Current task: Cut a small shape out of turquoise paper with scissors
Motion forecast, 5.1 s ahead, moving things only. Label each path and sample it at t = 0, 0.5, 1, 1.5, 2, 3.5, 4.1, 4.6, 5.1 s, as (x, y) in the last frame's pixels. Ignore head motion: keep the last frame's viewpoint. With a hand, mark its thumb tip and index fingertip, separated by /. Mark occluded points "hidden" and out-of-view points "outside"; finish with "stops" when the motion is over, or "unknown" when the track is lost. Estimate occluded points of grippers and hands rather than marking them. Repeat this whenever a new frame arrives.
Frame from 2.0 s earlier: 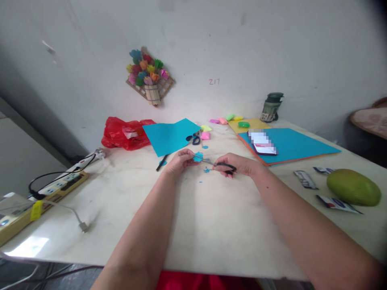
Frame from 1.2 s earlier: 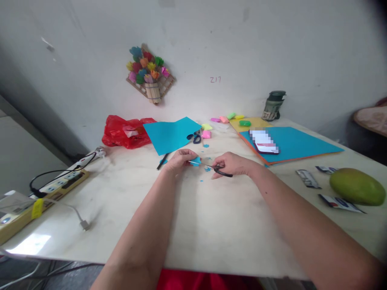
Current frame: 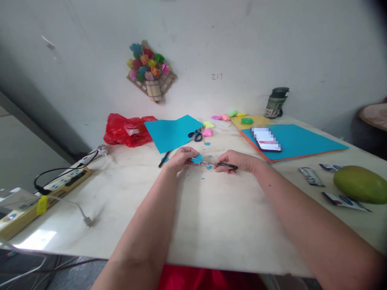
black-handled scissors: (216, 164) (216, 164) (216, 165) (216, 166) (216, 167) (219, 155) (219, 161) stops
small turquoise paper cutout: (197, 160) (197, 159) (198, 159) (198, 160) (198, 161) (195, 147) (208, 148) (207, 154) (208, 157)
left hand: (199, 153)/(197, 155) (199, 153)/(197, 154) (200, 153)/(197, 155) (200, 154)/(198, 155) (201, 156)/(200, 157) (195, 142)/(194, 145) (206, 142)/(204, 148) (205, 145)/(207, 149) (210, 157)/(208, 158)
right hand: (216, 171)/(214, 171) (215, 171)/(215, 172) (215, 172)/(213, 172) (216, 172)/(213, 173) (216, 174)/(212, 173) (219, 163)/(223, 164) (213, 149)/(211, 152) (213, 152)/(213, 155) (215, 153)/(212, 155)

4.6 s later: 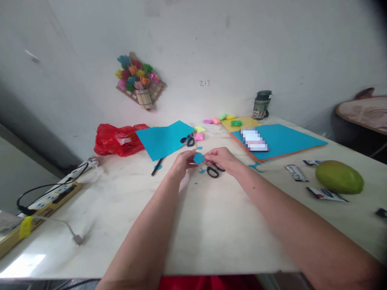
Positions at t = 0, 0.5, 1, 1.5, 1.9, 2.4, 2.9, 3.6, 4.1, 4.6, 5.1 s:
black-handled scissors: (209, 164) (209, 164) (209, 164) (209, 164) (209, 164) (209, 164) (209, 164) (207, 163) (213, 159) (214, 152) (212, 150)
small turquoise paper cutout: (198, 159) (200, 162) (200, 163) (201, 164) (202, 165) (201, 165) (201, 163) (189, 151) (188, 150) (196, 156) (201, 163)
left hand: (196, 151)/(198, 154) (201, 162)/(199, 163) (203, 163)/(201, 163) (204, 163)/(201, 165) (204, 164)/(202, 166) (203, 163)/(201, 164) (201, 161)/(200, 163) (188, 151)/(188, 151) (184, 151)/(186, 152) (194, 156)/(194, 156) (201, 162)/(199, 163)
right hand: (204, 157)/(204, 159) (206, 157)/(204, 160) (204, 160)/(203, 161) (205, 161)/(203, 161) (204, 161)/(203, 160) (204, 162)/(204, 162) (205, 158)/(206, 161) (212, 167)/(213, 165) (218, 165)/(216, 162) (212, 157)/(213, 146) (206, 158)/(207, 150)

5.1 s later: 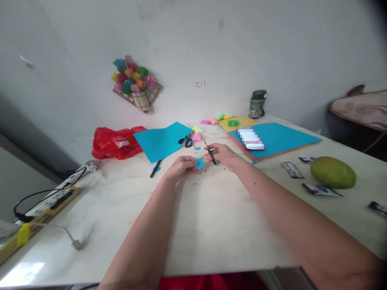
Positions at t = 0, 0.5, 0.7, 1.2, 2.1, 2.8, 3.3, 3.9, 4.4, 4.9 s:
black-handled scissors: (209, 150) (205, 148) (205, 148) (202, 149) (208, 154) (205, 158) stops
small turquoise paper cutout: (199, 164) (199, 162) (198, 162) (201, 165) (191, 155) stops
left hand: (199, 163)/(197, 164) (194, 154)/(199, 161) (199, 162)/(198, 163) (202, 166)/(199, 167) (193, 153)/(191, 158) stops
right hand: (204, 158)/(204, 150) (203, 158)/(203, 149) (203, 158)/(203, 149) (202, 159)/(200, 151) (206, 158)/(210, 164) (205, 163)/(209, 168) (204, 163)/(205, 167) (207, 163)/(203, 165) (208, 164)/(200, 164) (206, 163)/(199, 163)

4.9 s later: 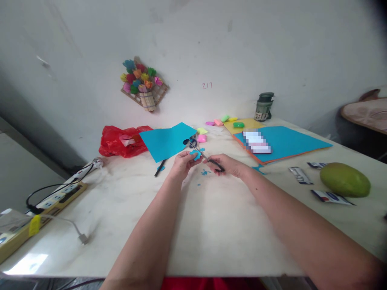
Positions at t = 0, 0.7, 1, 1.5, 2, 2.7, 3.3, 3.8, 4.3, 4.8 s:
small turquoise paper cutout: (196, 155) (196, 156) (196, 157) (197, 157) (197, 157) (197, 156) (202, 160) (204, 163) stops
left hand: (197, 154)/(194, 156) (198, 156)/(197, 155) (198, 155)/(197, 156) (198, 155)/(198, 156) (198, 156)/(195, 158) (197, 155)/(194, 158) (203, 159)/(200, 163) (205, 162)/(202, 164) stops
right hand: (211, 164)/(204, 164) (210, 165)/(208, 168) (211, 167)/(209, 170) (210, 166)/(210, 170) (208, 164)/(210, 170) (208, 159)/(210, 161) (211, 159)/(209, 159) (207, 159)/(206, 161) (208, 161)/(208, 166) (211, 163)/(206, 165)

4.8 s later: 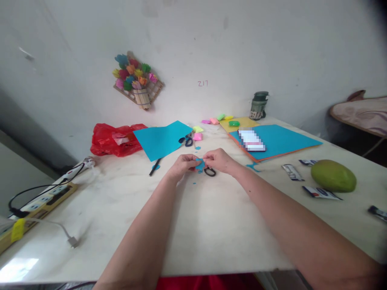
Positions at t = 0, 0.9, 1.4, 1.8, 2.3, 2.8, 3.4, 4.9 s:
black-handled scissors: (206, 166) (206, 166) (206, 166) (206, 166) (206, 166) (206, 166) (206, 166) (212, 154)
small turquoise paper cutout: (200, 164) (200, 163) (200, 163) (200, 164) (200, 165) (200, 161) (200, 158) (195, 154)
left hand: (202, 162)/(200, 164) (201, 160)/(199, 163) (202, 161)/(200, 163) (202, 162)/(200, 163) (203, 164)/(200, 164) (199, 160)/(196, 161) (198, 157)/(197, 159) (194, 155)/(190, 156)
right hand: (206, 161)/(202, 163) (204, 159)/(200, 160) (204, 160)/(201, 162) (204, 160)/(204, 162) (204, 158)/(202, 158) (204, 156)/(206, 158) (204, 158)/(205, 158) (211, 161)/(209, 159)

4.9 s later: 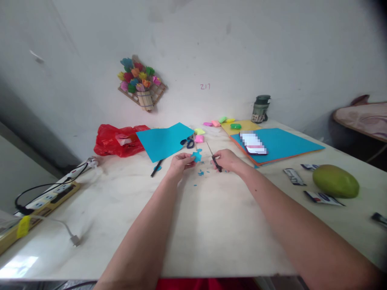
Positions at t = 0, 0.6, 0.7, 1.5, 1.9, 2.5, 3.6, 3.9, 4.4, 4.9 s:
black-handled scissors: (213, 156) (208, 151) (208, 151) (213, 148) (211, 154) (208, 159) (209, 162) stops
small turquoise paper cutout: (197, 156) (202, 163) (203, 164) (199, 156) (195, 151) (191, 151) (192, 152) (187, 150) (191, 150) (191, 150)
left hand: (195, 157)/(192, 158) (200, 162)/(197, 162) (202, 164)/(198, 163) (200, 160)/(196, 163) (197, 155)/(192, 159) (193, 153)/(190, 158) (190, 152)/(191, 155) (186, 152)/(184, 153) (188, 152)/(188, 153) (187, 152)/(188, 153)
right hand: (212, 163)/(211, 162) (205, 159)/(205, 151) (205, 160)/(204, 151) (207, 151)/(208, 150) (209, 156)/(211, 163) (207, 161)/(207, 167) (209, 165)/(210, 171) (209, 165)/(207, 172) (207, 164)/(205, 171) (205, 166)/(207, 172)

